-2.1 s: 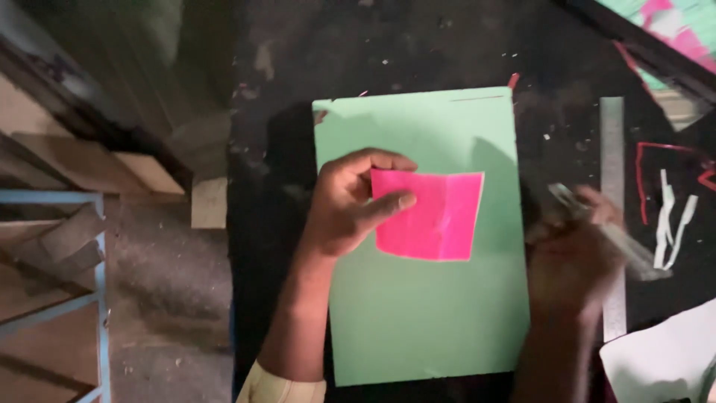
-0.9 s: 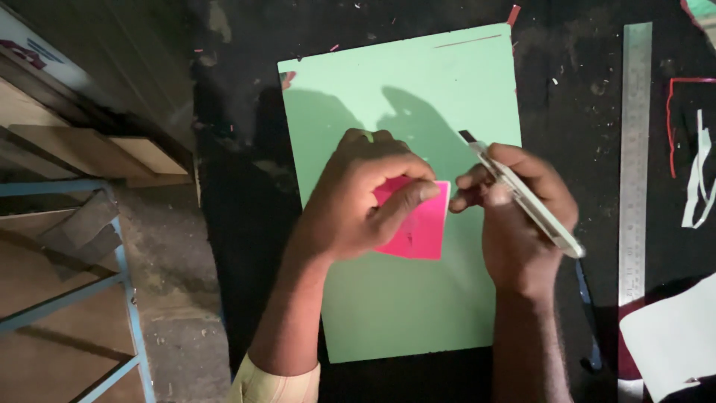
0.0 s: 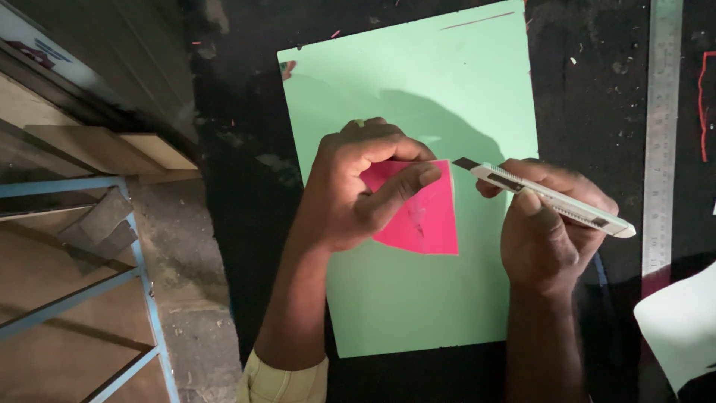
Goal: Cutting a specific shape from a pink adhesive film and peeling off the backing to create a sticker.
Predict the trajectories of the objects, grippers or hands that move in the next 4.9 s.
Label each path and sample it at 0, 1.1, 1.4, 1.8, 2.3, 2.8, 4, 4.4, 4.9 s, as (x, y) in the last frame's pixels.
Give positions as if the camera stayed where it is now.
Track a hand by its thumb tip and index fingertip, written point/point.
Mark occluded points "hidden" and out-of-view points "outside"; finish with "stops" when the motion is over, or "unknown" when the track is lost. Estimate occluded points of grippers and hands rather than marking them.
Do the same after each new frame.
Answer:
left hand: (437, 173)/(431, 171) (446, 176)/(442, 166) (446, 178)/(440, 170) (446, 181)/(442, 169) (445, 175)/(447, 148) (447, 172)/(458, 142) (446, 161)/(441, 151) (421, 157)/(431, 148) (427, 164)/(429, 158)
right hand: (536, 200)/(524, 189) (533, 198)/(519, 183) (536, 195)/(525, 185) (541, 198)/(532, 188) (529, 197)/(522, 183) (523, 192)/(516, 180) (520, 181)/(507, 169) (538, 183)/(520, 175) (537, 192)/(523, 182)

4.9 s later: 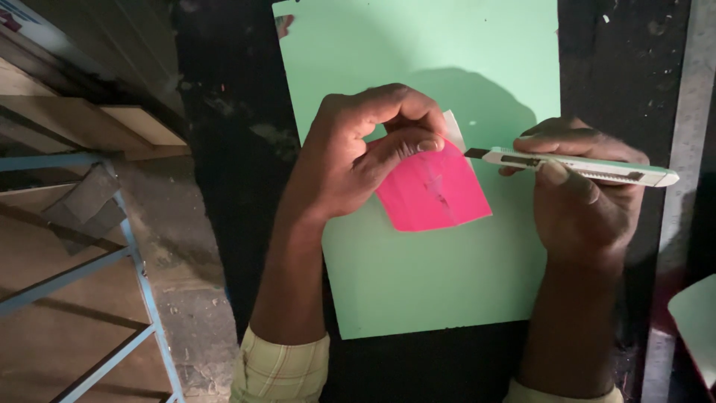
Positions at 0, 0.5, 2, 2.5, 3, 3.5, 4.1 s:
white utility knife: (574, 167) (575, 169) (583, 173) (584, 173) (592, 185) (586, 187) (581, 194)
left hand: (436, 138)/(440, 132) (433, 141)/(432, 136) (444, 133)/(441, 129) (455, 181)/(440, 139) (451, 179)/(432, 141) (455, 182)/(436, 140) (454, 180)/(432, 147)
right hand: (556, 169)/(540, 159) (550, 171)/(538, 160) (556, 174)/(541, 160) (558, 175)/(539, 159) (558, 183)/(548, 166) (555, 192)/(555, 178) (548, 194)/(540, 177)

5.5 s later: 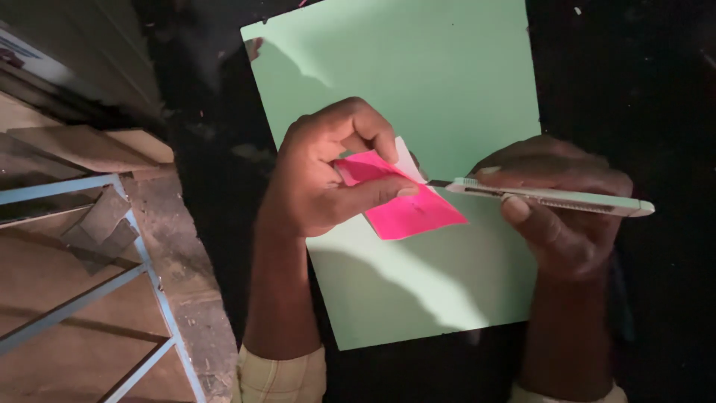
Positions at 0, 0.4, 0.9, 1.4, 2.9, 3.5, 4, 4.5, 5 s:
pink adhesive film square with white backing: (399, 200) (404, 203) (404, 203) (411, 192) (404, 176) (395, 182) (391, 186) stops
white utility knife: (543, 197) (534, 202) (532, 202) (542, 184) (529, 160) (526, 155) (520, 157) (522, 163) (528, 165)
left hand: (411, 188)/(387, 162) (408, 191)/(382, 166) (404, 192)/(380, 168) (417, 183)/(392, 144) (424, 153)/(398, 128) (413, 151)/(413, 127) (411, 165)/(405, 146) stops
right hand: (509, 199)/(497, 178) (501, 211)/(491, 189) (495, 209)/(485, 184) (501, 187)/(492, 164) (492, 159)/(481, 140) (490, 155)/(479, 138) (485, 158)/(477, 138) (486, 162)/(474, 152) (494, 166)/(482, 148)

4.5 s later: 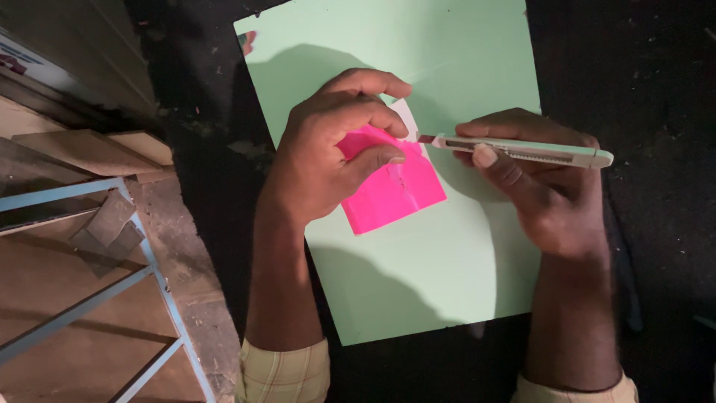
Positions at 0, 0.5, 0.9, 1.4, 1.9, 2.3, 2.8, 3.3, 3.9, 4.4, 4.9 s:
white utility knife: (518, 150) (524, 151) (525, 156) (527, 168) (526, 164) (530, 161) (526, 164) (522, 172) (520, 171) (517, 176) (514, 175)
left hand: (403, 156)/(397, 135) (404, 158)/(395, 134) (404, 159)/(392, 139) (403, 168)/(389, 144) (403, 166)/(397, 134) (401, 169)/(405, 115) (399, 172)/(408, 119) (387, 174)/(400, 132) (391, 175)/(397, 143) (384, 171)/(390, 143) (378, 169)/(386, 144)
right hand: (480, 151)/(469, 141) (488, 154)/(476, 136) (491, 158)/(479, 142) (492, 173)/(480, 157) (492, 174)/(478, 159) (498, 168)/(483, 155) (491, 167)/(482, 153) (486, 177)/(476, 159) (483, 176)/(469, 153) (479, 184)/(464, 160) (474, 184)/(461, 158)

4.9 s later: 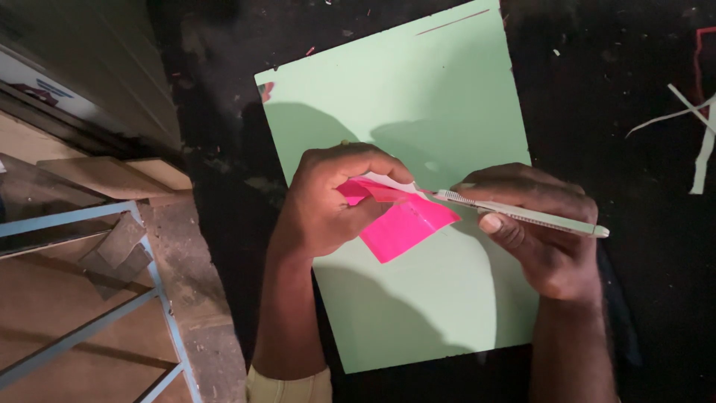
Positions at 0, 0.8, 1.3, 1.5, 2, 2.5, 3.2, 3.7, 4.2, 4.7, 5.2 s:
white utility knife: (518, 213) (523, 196) (528, 195) (528, 197) (523, 198) (514, 204) (508, 202) (505, 216) (514, 206) (511, 201) (512, 200)
left hand: (394, 200)/(404, 178) (409, 198)/(413, 164) (390, 195)/(419, 164) (391, 193)/(418, 167) (390, 189)/(415, 164) (386, 189)/(411, 166) (399, 188)/(409, 168) (389, 184)/(409, 173) (389, 190)/(406, 186) (389, 187)/(409, 187) (391, 181)/(417, 170)
right hand: (483, 219)/(471, 195) (490, 205)/(481, 191) (498, 199)/(486, 188) (498, 202)/(486, 184) (495, 205)/(484, 186) (484, 211)/(477, 189) (480, 206)/(473, 191) (477, 215)/(470, 195) (493, 205)/(487, 191) (482, 203)/(477, 181) (484, 203)/(475, 186)

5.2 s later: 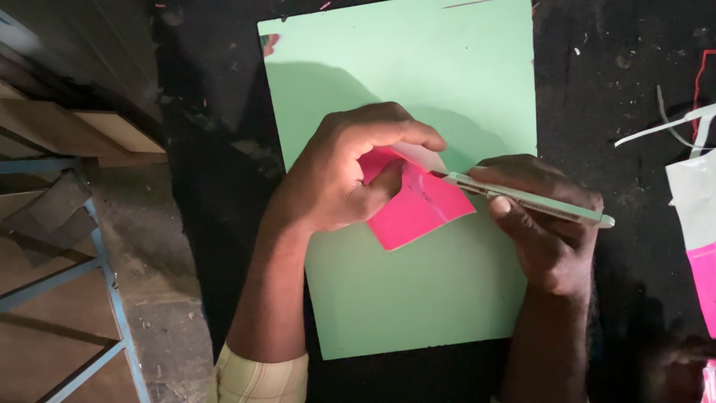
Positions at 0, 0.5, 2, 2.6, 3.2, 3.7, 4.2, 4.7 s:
pink adhesive film square with white backing: (415, 198) (416, 200) (414, 203) (416, 188) (459, 141) (479, 130) (529, 107) (554, 112)
white utility knife: (524, 198) (526, 200) (550, 199) (558, 215) (575, 176) (611, 154) (574, 175) (601, 189)
left hand: (400, 166)/(432, 158) (404, 169)/(430, 161) (418, 187)/(418, 178) (414, 162)/(417, 152) (427, 132)/(431, 107) (386, 124)/(417, 110) (425, 178)/(476, 120) (550, 281)/(524, 169)
right hand: (494, 199)/(486, 181) (490, 202)/(487, 181) (524, 201)/(515, 191) (529, 212)/(524, 196) (513, 167)/(564, 125) (538, 150)/(615, 104) (517, 156)/(569, 127) (547, 176)/(596, 159)

